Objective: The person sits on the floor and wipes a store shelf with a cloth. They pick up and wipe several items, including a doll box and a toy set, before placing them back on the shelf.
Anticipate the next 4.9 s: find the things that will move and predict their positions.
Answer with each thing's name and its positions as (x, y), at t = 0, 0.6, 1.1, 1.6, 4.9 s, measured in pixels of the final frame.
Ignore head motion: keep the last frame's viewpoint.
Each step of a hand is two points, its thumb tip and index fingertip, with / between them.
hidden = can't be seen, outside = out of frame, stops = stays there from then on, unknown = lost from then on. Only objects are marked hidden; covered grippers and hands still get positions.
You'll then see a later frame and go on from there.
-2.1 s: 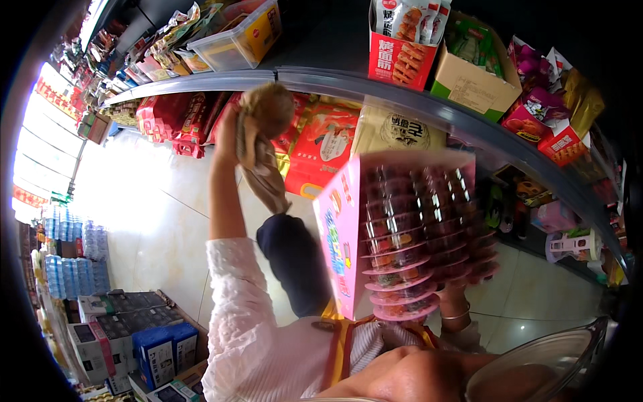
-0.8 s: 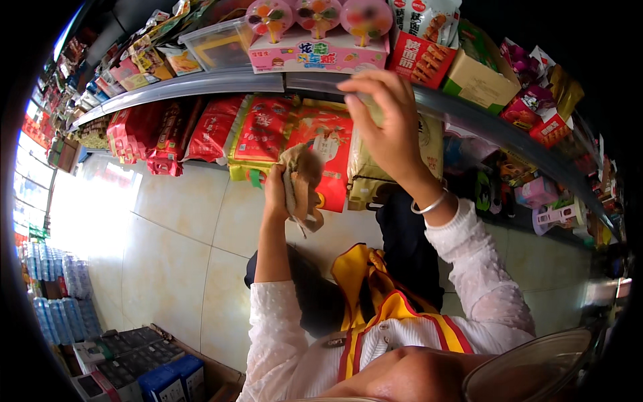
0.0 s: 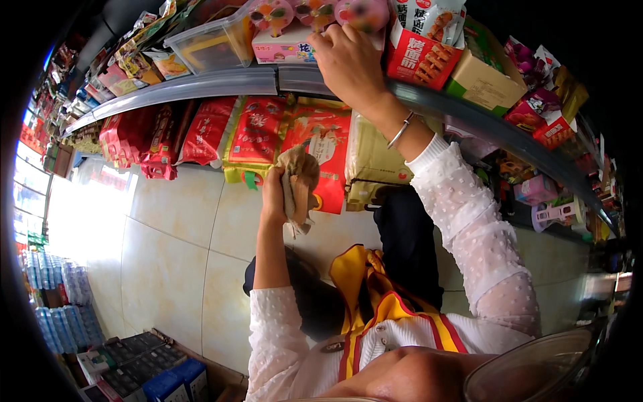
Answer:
beige cleaning cloth: (298, 183) (300, 190) (308, 186) (518, 64) (402, 105)
left hand: (278, 168)/(292, 169) (280, 169)/(295, 168) (293, 166)/(310, 163) (450, 70)/(451, 46) (352, 166)/(360, 152)
right hand: (320, 54)/(316, 39) (423, 66)/(438, 49) (463, 61)/(459, 52) (547, 61)/(554, 43) (388, 121)/(378, 112)

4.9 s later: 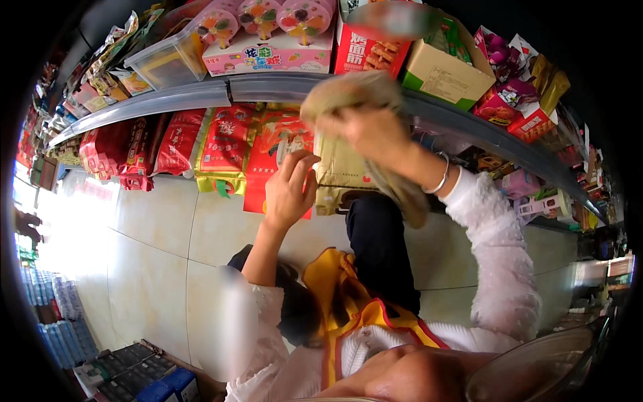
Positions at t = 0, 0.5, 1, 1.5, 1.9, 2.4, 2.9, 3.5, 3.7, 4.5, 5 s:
beige cleaning cloth: (360, 106) (394, 126) (292, 158) (246, 152) (245, 179) (261, 168) (235, 173) (169, 134) (174, 119) (228, 173) (215, 172)
clear plastic bin of yellow snack packets: (171, 55) (171, 55) (171, 55) (171, 55) (171, 55) (171, 55) (171, 55) (171, 55) (171, 55) (176, 53) (194, 33)
left hand: (310, 172)/(316, 158) (316, 178)/(320, 172) (281, 163)/(261, 152) (220, 174)/(209, 155) (228, 177)/(223, 147) (259, 166)/(239, 140) (204, 140)/(175, 139) (144, 118)/(128, 121) (184, 114)/(163, 112) (210, 163)/(204, 150) (199, 166)/(195, 150)
right hand: (345, 123)/(335, 115) (391, 128)/(378, 113) (248, 120)/(249, 114) (295, 145)/(288, 127) (269, 183)/(254, 152) (264, 178)/(262, 148) (291, 97)/(271, 86) (302, 113)/(267, 92) (299, 113)/(266, 91) (159, 46)/(155, 25) (169, 29)/(179, 20)

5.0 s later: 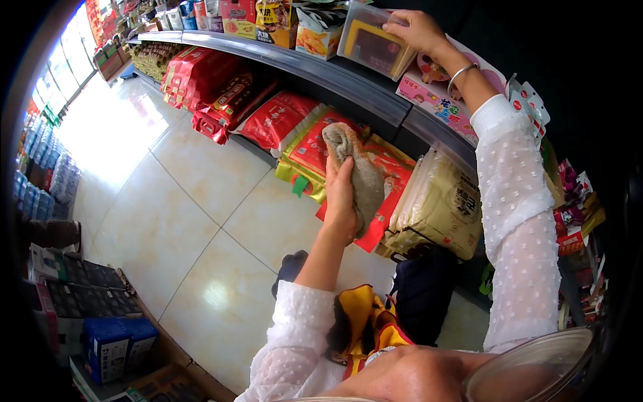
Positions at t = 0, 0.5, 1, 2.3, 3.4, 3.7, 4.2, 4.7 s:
beige cleaning cloth: (357, 171) (349, 184) (355, 266) (421, 232) (398, 210) (362, 64) (306, 70) (326, 96)
clear plastic bin of yellow snack packets: (377, 42) (366, 68) (418, 248) (469, 247) (472, 198) stops
left hand: (350, 157)/(344, 141) (325, 151)/(348, 146) (376, 200)/(393, 194) (432, 222)/(429, 209) (403, 183)/(383, 168) (372, 66)/(350, 38) (366, 47)/(357, 36) (352, 65)/(343, 60)
right hand: (381, 27)/(387, 26) (390, 60)/(392, 56) (447, 295)/(447, 294) (492, 273)/(490, 261) (494, 238)/(490, 234) (534, 205)/(534, 203) (522, 202)/(524, 202) (518, 197)/(522, 198)

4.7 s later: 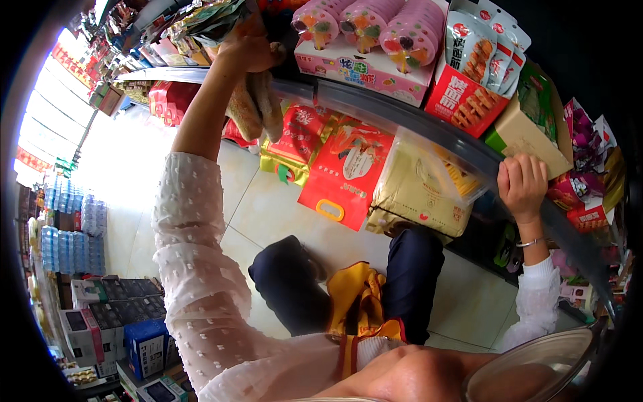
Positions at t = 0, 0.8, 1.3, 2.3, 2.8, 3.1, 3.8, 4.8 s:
beige cleaning cloth: (256, 95) (295, 177) (335, 191) (393, 200) (361, 234) (423, 206) (279, 196) (277, 194)
clear plastic bin of yellow snack packets: (449, 169) (449, 169) (448, 173) (447, 205) (434, 217) (418, 234) (259, 125) (267, 62)
left hand: (270, 55)/(263, 53) (247, 164)/(261, 148) (313, 165)/(325, 160) (386, 202)/(394, 179) (353, 223)/(359, 204) (390, 228)/(415, 211) (249, 175)/(262, 163) (250, 175)/(262, 163)
right hand: (503, 160)/(510, 161) (481, 207)/(489, 202) (440, 207)/(451, 209) (431, 256)/(443, 246) (456, 241)/(475, 214) (448, 236)/(468, 205) (326, 138)/(316, 111) (271, 17)/(273, 18)

